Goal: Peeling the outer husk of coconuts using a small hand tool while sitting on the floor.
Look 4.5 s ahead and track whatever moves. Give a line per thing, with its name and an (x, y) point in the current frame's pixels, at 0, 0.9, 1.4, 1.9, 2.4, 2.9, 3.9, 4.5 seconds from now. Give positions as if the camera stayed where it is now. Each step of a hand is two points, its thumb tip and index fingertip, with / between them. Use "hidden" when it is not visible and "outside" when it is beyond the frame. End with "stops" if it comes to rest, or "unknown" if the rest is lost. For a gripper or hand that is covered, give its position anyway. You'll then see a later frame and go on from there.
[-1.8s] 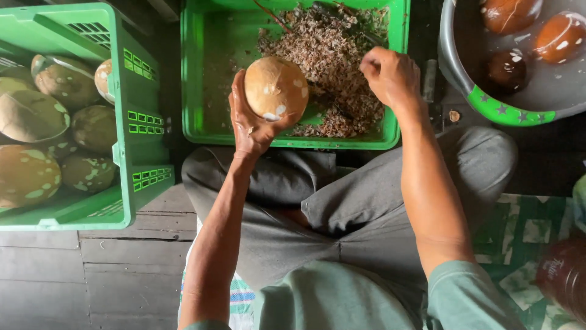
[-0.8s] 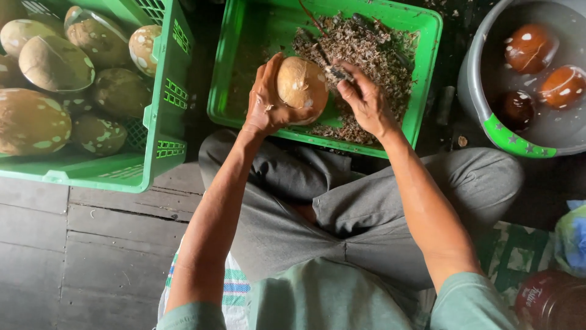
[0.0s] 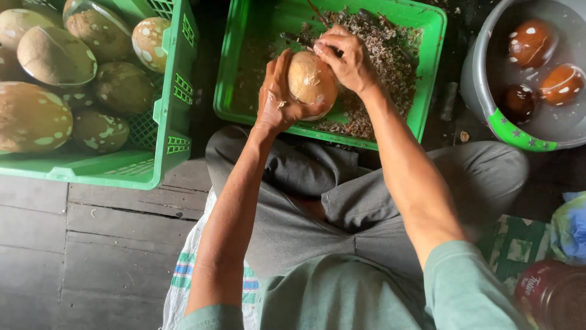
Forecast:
tan coconut: (310, 84) (309, 86) (311, 91) (310, 85) (311, 89) (320, 78) stops
small black peeling tool: (311, 45) (300, 72) (297, 70) (292, 75) (347, 61) (330, 49) (356, 66) (329, 42)
left hand: (323, 107)/(291, 51) (326, 107)/(291, 53) (322, 108)/(291, 59) (326, 107)/(300, 57) (320, 105)/(289, 65) (339, 101)/(300, 48) (338, 103)/(298, 54) (336, 100)/(302, 47)
right hand: (313, 46)/(314, 49) (303, 74)/(302, 72) (301, 72)/(298, 67) (302, 73)/(303, 73) (345, 66)/(342, 67) (332, 51)/(332, 61) (355, 66)/(352, 67) (330, 46)/(329, 52)

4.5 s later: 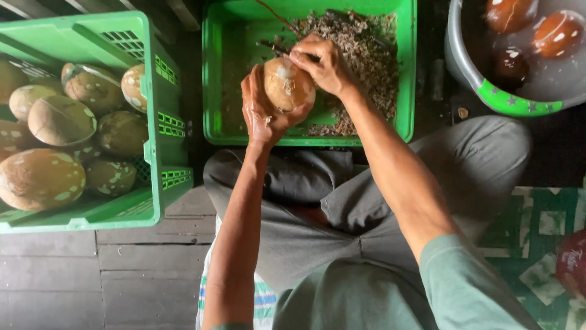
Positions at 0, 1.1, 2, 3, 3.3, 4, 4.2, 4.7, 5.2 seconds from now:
tan coconut: (287, 86) (286, 86) (290, 89) (285, 87) (289, 85) (295, 79) stops
small black peeling tool: (289, 51) (290, 64) (266, 50) (290, 67) (307, 58) (279, 81) (287, 44) (294, 46) (299, 46)
left hand: (306, 106)/(261, 64) (306, 102)/(264, 62) (302, 112)/(271, 61) (304, 103)/(265, 63) (307, 102)/(264, 65) (312, 102)/(275, 54) (314, 102)/(278, 53) (312, 103)/(275, 54) (310, 101)/(269, 54)
right hand: (290, 56)/(292, 60) (293, 73)/(288, 74) (270, 55)/(272, 51) (290, 72)/(290, 68) (307, 66)/(308, 67) (290, 78)/(289, 79) (291, 47)/(292, 47) (295, 51)/(297, 55) (302, 55)/(299, 52)

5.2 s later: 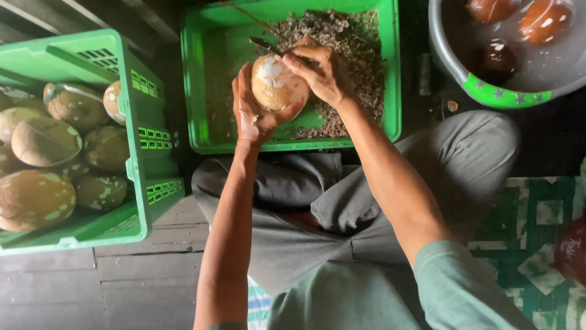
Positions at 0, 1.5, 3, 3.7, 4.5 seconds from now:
small black peeling tool: (281, 53) (309, 65) (288, 52) (286, 47) (294, 50)
left hand: (295, 106)/(251, 63) (298, 97)/(244, 67) (306, 98)/(251, 65) stops
right hand: (284, 62)/(282, 58) (308, 72)/(302, 77) (291, 54)/(291, 54) (288, 48)/(289, 49) (296, 54)/(297, 57)

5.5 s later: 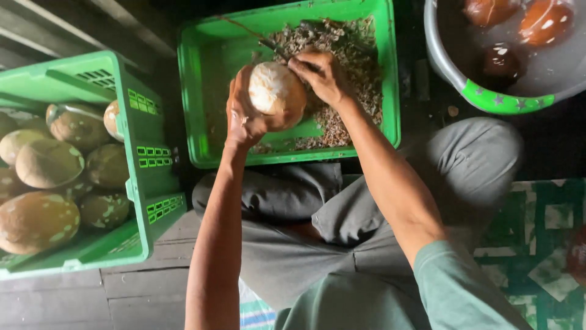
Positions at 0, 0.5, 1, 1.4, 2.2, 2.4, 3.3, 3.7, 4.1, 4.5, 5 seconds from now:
tan coconut: (277, 93) (280, 92) (281, 94) (283, 94) (275, 90) (283, 85) (282, 90) (281, 88) (280, 91) (282, 84) (288, 82)
small black peeling tool: (287, 57) (286, 62) (288, 56) (279, 60) (301, 60) (298, 57) (275, 67) (284, 56) (303, 56) (273, 74) (279, 47)
left hand: (290, 115)/(254, 65) (302, 104)/(251, 72) (295, 113)/(259, 66) (296, 111)/(258, 67) (297, 109)/(239, 71) (300, 108)/(254, 56) (303, 108)/(264, 68) (300, 105)/(253, 65) (296, 112)/(254, 68) (303, 106)/(263, 53) (305, 105)/(263, 50)
right hand: (289, 66)/(290, 68) (288, 65)/(290, 65) (291, 62)/(291, 58) (281, 66)/(286, 66) (309, 66)/(305, 59) (305, 64)/(302, 61) (279, 73)/(275, 73) (286, 60)/(286, 60) (306, 67)/(300, 64) (278, 74)/(280, 75) (280, 54)/(284, 55)

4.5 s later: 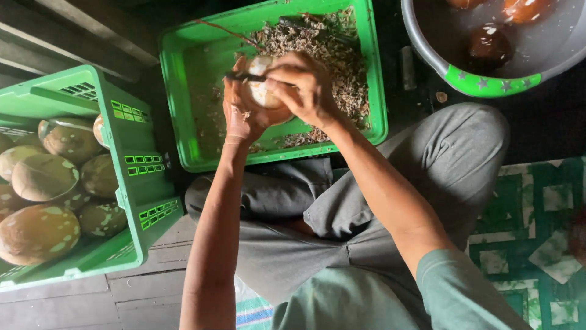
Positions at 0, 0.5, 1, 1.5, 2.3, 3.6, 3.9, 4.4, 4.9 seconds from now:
small black peeling tool: (261, 79) (267, 51) (265, 65) (269, 66) (273, 71) (290, 52) (289, 58) (301, 65) (281, 52)
right hand: (266, 79)/(269, 79) (268, 58)/(272, 59) (268, 70)/(271, 72) (271, 71)/(268, 68) (276, 73)/(277, 71) (291, 59)/(294, 52) (290, 68)/(283, 60) (300, 81)/(296, 69) (281, 58)/(285, 55)

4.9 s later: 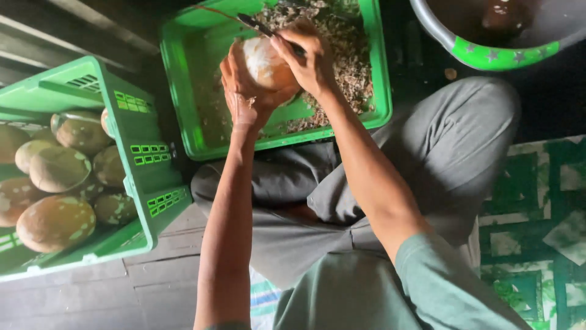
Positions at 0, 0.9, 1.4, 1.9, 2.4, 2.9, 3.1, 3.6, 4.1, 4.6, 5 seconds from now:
small black peeling tool: (271, 34) (291, 41) (249, 52) (273, 41) (296, 34) (264, 40) (260, 53) (301, 27) (265, 41) (281, 28) (294, 33)
left hand: (294, 86)/(238, 42) (294, 85)/(246, 41) (288, 76)/(249, 48) (299, 81)/(249, 39) (295, 87)/(252, 44) (301, 91)/(253, 44) (294, 80)/(256, 51) (306, 81)/(240, 40) (299, 76)/(258, 36) (300, 77)/(246, 32) (302, 89)/(236, 39)
right hand: (271, 41)/(276, 38) (289, 44)/(289, 42) (254, 48)/(257, 48) (271, 47)/(273, 46) (297, 42)/(293, 39) (271, 42)/(270, 39) (269, 56)/(268, 55) (305, 41)/(301, 40) (272, 48)/(274, 48) (282, 41)/(280, 36) (301, 37)/(298, 36)

